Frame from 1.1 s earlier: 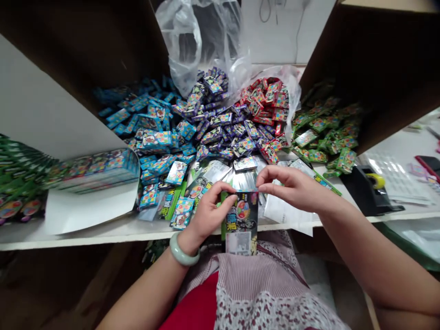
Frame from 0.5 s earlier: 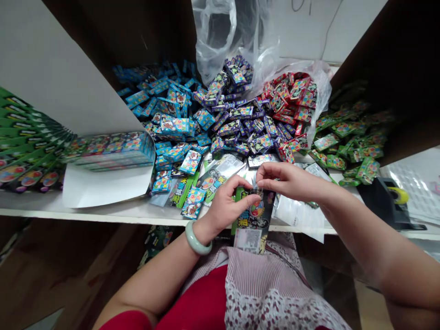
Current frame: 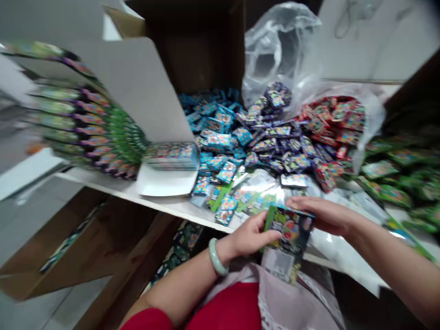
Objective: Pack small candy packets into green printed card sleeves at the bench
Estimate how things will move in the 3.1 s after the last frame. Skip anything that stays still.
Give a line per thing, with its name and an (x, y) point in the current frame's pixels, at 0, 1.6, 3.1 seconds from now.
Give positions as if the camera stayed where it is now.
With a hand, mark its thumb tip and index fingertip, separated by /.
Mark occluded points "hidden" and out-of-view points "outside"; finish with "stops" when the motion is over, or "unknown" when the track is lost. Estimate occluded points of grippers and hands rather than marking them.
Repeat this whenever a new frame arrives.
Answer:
green and black printed card sleeve: (286, 242) hidden (169, 146)
left hand: (285, 233)/(282, 215) (289, 196)/(298, 189) (248, 200)/(246, 186)
right hand: (288, 206)/(290, 212) (425, 236)/(407, 234) (263, 199)/(263, 173)

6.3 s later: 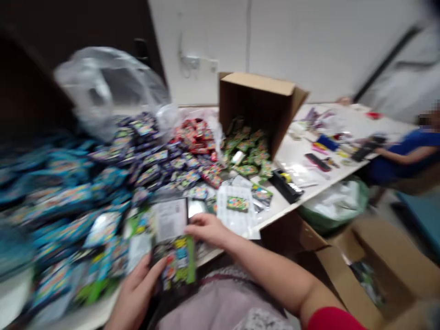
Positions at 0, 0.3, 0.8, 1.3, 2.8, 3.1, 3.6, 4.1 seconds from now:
green and black printed card sleeve: (173, 249) (179, 248) (178, 257) (180, 267) (171, 287) (178, 278) (188, 266) (191, 262)
right hand: (177, 233)/(189, 231) (187, 235)/(196, 236) (188, 242)/(201, 240) (196, 260)/(196, 238) (185, 239)/(184, 238) (189, 234)/(186, 234) (231, 188)/(226, 188) (243, 191)/(244, 192)

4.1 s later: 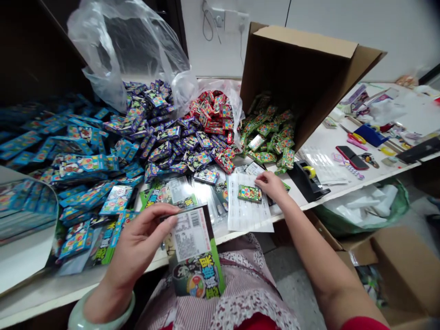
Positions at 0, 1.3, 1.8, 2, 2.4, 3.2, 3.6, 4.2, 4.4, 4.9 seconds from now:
green and black printed card sleeve: (195, 252) (187, 261) (166, 211) (175, 209) (181, 209) (172, 222) (188, 213) (185, 220) (184, 220) (192, 218)
green candy packet: hidden hidden hidden hidden hidden (207, 199) (230, 192) (222, 209) (229, 203) (221, 208)
left hand: (175, 216)/(177, 213) (185, 222)/(183, 212) (132, 212)/(126, 207) (151, 219)/(138, 209) (161, 222)/(151, 209) (209, 211)/(207, 207) (190, 234)/(189, 194) (183, 241)/(185, 203) (182, 242)/(183, 203) (190, 244)/(189, 203)
right hand: (257, 180)/(258, 180) (177, 219)/(180, 220) (267, 158)/(263, 152) (266, 157)/(265, 151) (261, 162)/(259, 152) (209, 216)/(207, 183) (234, 203)/(224, 183) (232, 223)/(211, 207) (241, 219)/(220, 201) (228, 224)/(209, 200)

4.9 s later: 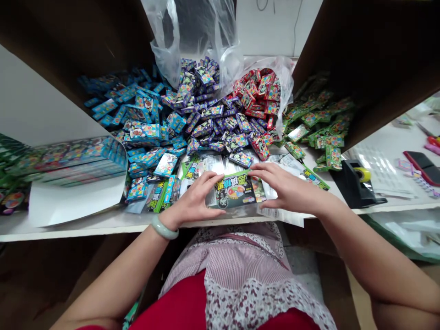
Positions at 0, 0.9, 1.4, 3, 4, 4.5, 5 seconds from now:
green and black printed card sleeve: (229, 191) (212, 185) (206, 183) (222, 189) (194, 176) (216, 184) (239, 191)
red candy packet: hidden (265, 146) (250, 165) (247, 178) hidden hidden hidden
purple candy packet: hidden hidden hidden hidden (243, 179) (251, 187) (264, 200)
left hand: (223, 213)/(227, 177) (209, 201)/(206, 170) (208, 200)/(202, 168) (223, 210)/(221, 175) (200, 196)/(190, 167) unknown
right hand: (261, 204)/(247, 177) (261, 148)/(264, 150) (259, 165)/(248, 154) (248, 192)/(244, 171) (258, 177)/(243, 173) (268, 168)/(277, 140) (277, 202)/(255, 177)

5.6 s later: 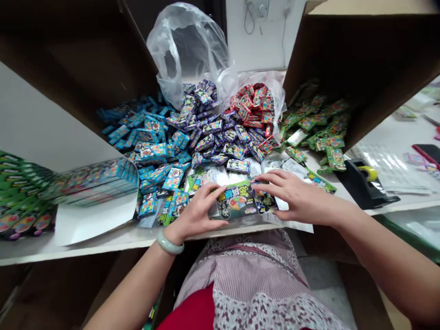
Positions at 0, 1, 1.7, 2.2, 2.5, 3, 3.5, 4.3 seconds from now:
green and black printed card sleeve: (232, 202) (99, 207) (158, 206) (186, 208) (193, 209) (204, 205) (218, 222) (226, 227)
blue candy packet: (179, 204) (176, 210) (215, 191) (229, 194) (227, 192) (219, 192) (222, 193) (222, 199)
left hand: (226, 223)/(227, 187) (121, 225)/(82, 202) (163, 226)/(147, 197) (185, 226)/(180, 197) (190, 229)/(185, 196) (204, 227)/(194, 193) (214, 201)/(207, 188) (213, 201)/(217, 203)
right hand: (276, 208)/(251, 190) (181, 211)/(168, 204) (221, 184)/(216, 185) (234, 203)/(231, 181) (237, 201)/(222, 181) (227, 212)/(213, 182) (232, 199)/(224, 192) (240, 199)/(232, 197)

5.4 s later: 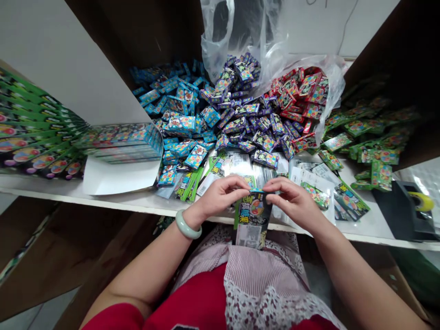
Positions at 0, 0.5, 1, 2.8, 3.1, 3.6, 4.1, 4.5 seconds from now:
green and black printed card sleeve: (252, 219) (259, 212) (257, 212) (194, 173) (94, 129) (107, 130) stops
left hand: (249, 192)/(250, 195) (253, 181)/(252, 178) (250, 181)/(247, 178) (176, 195)/(183, 178) (96, 135)/(109, 122) (223, 186)/(222, 169) (232, 182)/(224, 172) (233, 163)/(232, 163)
right hand: (266, 196)/(263, 195) (268, 183)/(266, 182) (316, 178)/(314, 176) (254, 184)/(252, 186) (239, 190)/(239, 193) (247, 181)/(244, 167) (238, 186)/(239, 171) (239, 179)/(240, 163)

